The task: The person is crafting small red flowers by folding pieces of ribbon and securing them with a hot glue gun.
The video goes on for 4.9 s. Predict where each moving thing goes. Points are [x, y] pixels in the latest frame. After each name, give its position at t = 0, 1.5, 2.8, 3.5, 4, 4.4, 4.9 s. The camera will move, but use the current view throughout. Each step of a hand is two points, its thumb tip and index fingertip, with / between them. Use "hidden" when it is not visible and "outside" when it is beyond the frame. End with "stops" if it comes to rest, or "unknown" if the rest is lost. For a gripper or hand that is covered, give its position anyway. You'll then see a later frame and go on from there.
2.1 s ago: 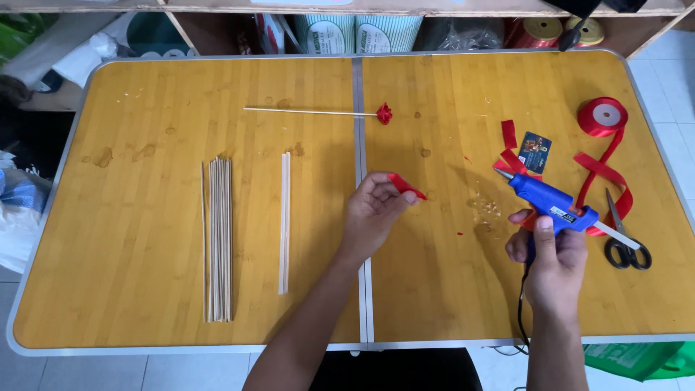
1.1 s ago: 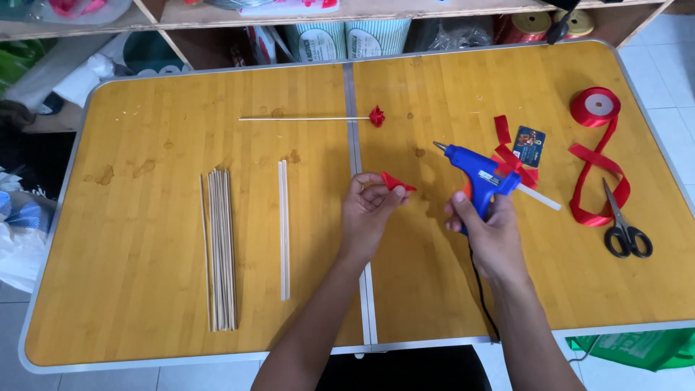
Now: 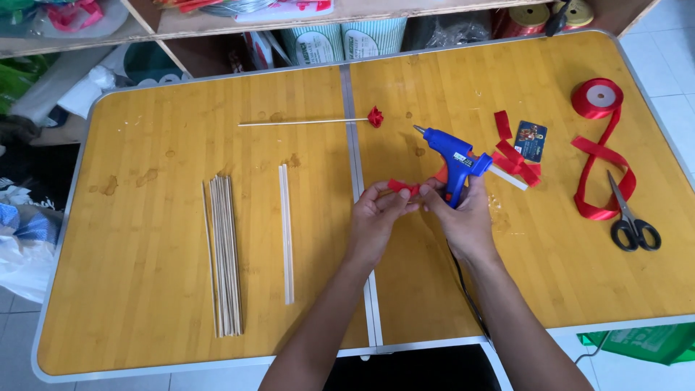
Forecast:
blue hot glue gun: [457, 157] [462, 202] [454, 199] [452, 200] [518, 202] [508, 222] [502, 220]
folded red ribbon piece: [403, 188] [390, 181] [389, 183] [386, 184] [382, 181] [393, 187] [406, 200]
left hand: [407, 192]/[401, 181] [394, 183]/[391, 179] [395, 185]/[391, 175] [396, 187]/[388, 176] [386, 185]/[384, 178] [400, 189]/[397, 184] [418, 207]/[416, 194]
right hand: [423, 189]/[449, 168] [455, 213]/[441, 221] [448, 209]/[446, 243] [445, 215]/[446, 244] [519, 207]/[522, 235] [521, 213]/[545, 212] [433, 210]/[426, 210]

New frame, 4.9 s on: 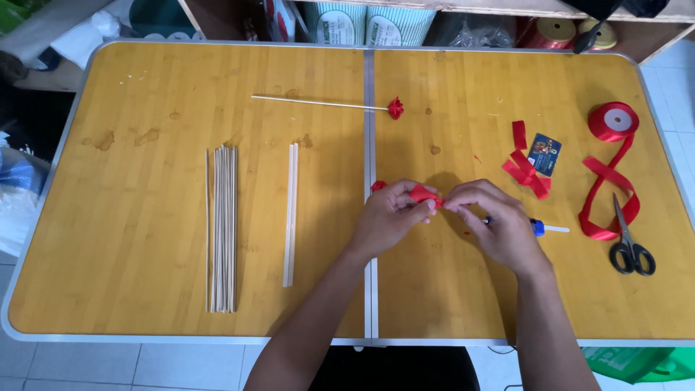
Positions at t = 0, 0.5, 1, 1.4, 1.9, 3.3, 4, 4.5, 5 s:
blue hot glue gun: [527, 227] [527, 227] [527, 227] [527, 227] [527, 227] [527, 227] [527, 227] [520, 230] [587, 218]
folded red ribbon piece: [426, 195] [426, 196] [426, 199] [428, 200] [430, 201] [410, 188] [427, 191] [415, 184] [427, 196]
left hand: [438, 204]/[436, 190] [432, 209]/[432, 199] [433, 213]/[433, 203] [433, 213]/[433, 203] [436, 213]/[436, 198] [424, 193]/[412, 181] [440, 201]/[430, 182] [425, 191]/[417, 183] [435, 207]/[424, 187]
right hand: [453, 209]/[447, 208] [451, 215]/[445, 213] [444, 218]/[445, 212] [440, 217]/[444, 206] [444, 214]/[448, 201] [436, 209]/[439, 197] [446, 194]/[453, 186] [522, 249]/[534, 241] [579, 244]/[569, 238]

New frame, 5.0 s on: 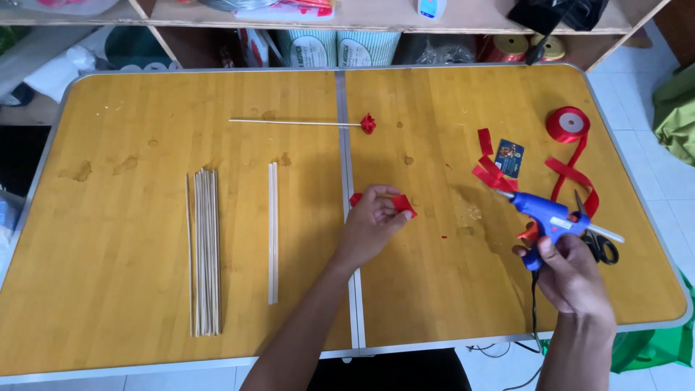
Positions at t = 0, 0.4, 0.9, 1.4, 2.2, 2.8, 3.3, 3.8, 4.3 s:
blue hot glue gun: [548, 215] [491, 172] [461, 170] [464, 175] [453, 182] stops
folded red ribbon piece: [402, 204] [405, 206] [395, 196] [409, 202] [411, 211] [416, 217] stops
left hand: [410, 214]/[399, 196] [408, 214]/[399, 202] [392, 199]/[385, 193] [404, 207]/[401, 200] [413, 215]/[414, 203] [411, 215]/[416, 210] [410, 214]/[412, 207] [413, 217]/[417, 210] [416, 218]/[419, 211]
right hand: [545, 240]/[537, 235] [491, 193]/[483, 196] [462, 184]/[444, 187] [436, 204]/[442, 190] [419, 215]/[431, 198] stops

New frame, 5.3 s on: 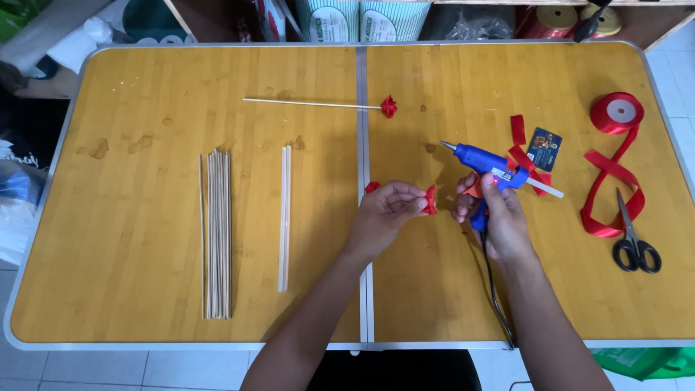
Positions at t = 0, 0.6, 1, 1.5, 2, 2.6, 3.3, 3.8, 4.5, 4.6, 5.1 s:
blue hot glue gun: [491, 167] [495, 175] [482, 188] [481, 188] [480, 189] [480, 190] [480, 190] [506, 173] [480, 170] stops
folded red ribbon piece: [429, 200] [420, 191] [419, 190] [420, 192] [421, 193] [419, 192] [418, 190] [415, 187] [433, 202] stops
left hand: [424, 204]/[423, 193] [417, 194]/[408, 183] [416, 195]/[408, 183] [415, 193]/[408, 185] [416, 195]/[409, 185] [413, 194]/[406, 185] [414, 193]/[405, 184] [410, 188]/[401, 181] [430, 203]/[420, 196] [431, 204]/[421, 198] [437, 209]/[426, 202]
right hand: [489, 173]/[467, 182] [495, 184]/[476, 192] [489, 192]/[470, 209] [489, 192]/[472, 209] [485, 192]/[471, 214] [482, 194]/[474, 218] [478, 192]/[473, 221] [523, 180]/[478, 184] [433, 204]/[443, 184] [433, 201]/[442, 185] [435, 196]/[441, 187]

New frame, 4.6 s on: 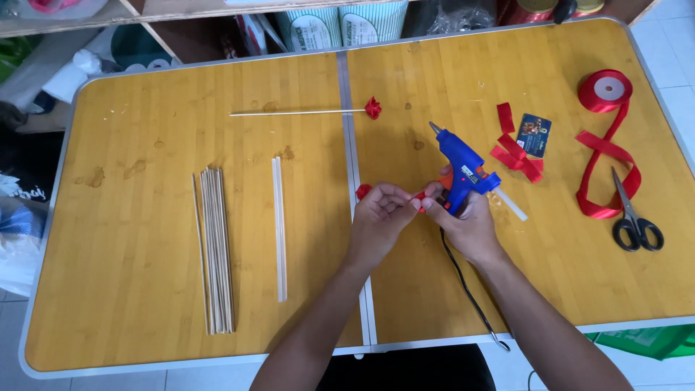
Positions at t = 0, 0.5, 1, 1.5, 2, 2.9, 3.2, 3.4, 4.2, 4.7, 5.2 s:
blue hot glue gun: [464, 165] [465, 164] [471, 161] [461, 179] [452, 182] [451, 182] [452, 179] [473, 161] [471, 159] [444, 177] [446, 175]
folded red ribbon piece: [420, 201] [423, 199] [407, 193] [389, 179] [394, 182] [395, 182] [395, 181] [390, 180] [388, 180] [392, 185] [405, 194]
left hand: [418, 202]/[408, 197] [424, 207]/[413, 201] [402, 191]/[391, 187] [388, 180]/[380, 175] [394, 184]/[384, 177] [396, 183]/[385, 178] [395, 185]/[385, 179] [389, 182]/[379, 177] [387, 183]/[378, 168] [390, 187]/[382, 170] [403, 196]/[398, 180]
right hand: [419, 200]/[427, 182] [420, 194]/[427, 184] [453, 177]/[447, 172] [458, 179]/[445, 201] [448, 184]/[443, 210] [447, 182]/[447, 213] [449, 181]/[443, 206] [458, 180]/[452, 174] [467, 190]/[457, 168] [451, 183]/[457, 184] [445, 181]/[449, 173]

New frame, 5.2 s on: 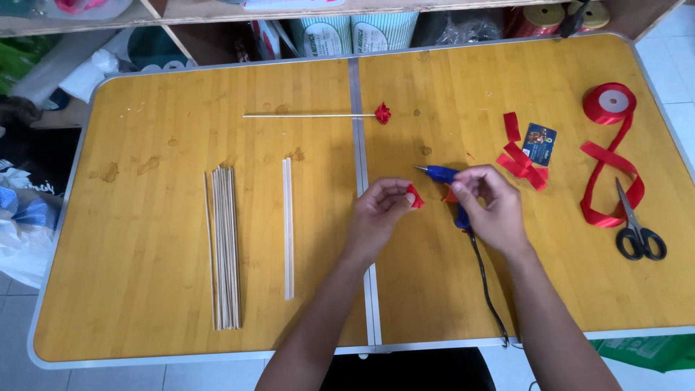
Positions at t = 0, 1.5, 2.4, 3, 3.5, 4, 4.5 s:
folded red ribbon piece: [415, 197] [423, 211] [419, 212] [416, 208] [414, 204] stops
left hand: [413, 198]/[408, 183] [422, 210]/[418, 199] [418, 207]/[416, 195] [412, 200]/[411, 190] [412, 200]/[410, 185] stops
right hand: [454, 185]/[458, 177] [428, 208]/[430, 199] [429, 203]/[421, 202] [433, 202]/[419, 204] [435, 203]/[422, 201] [447, 194]/[433, 188] [427, 202]/[424, 197]

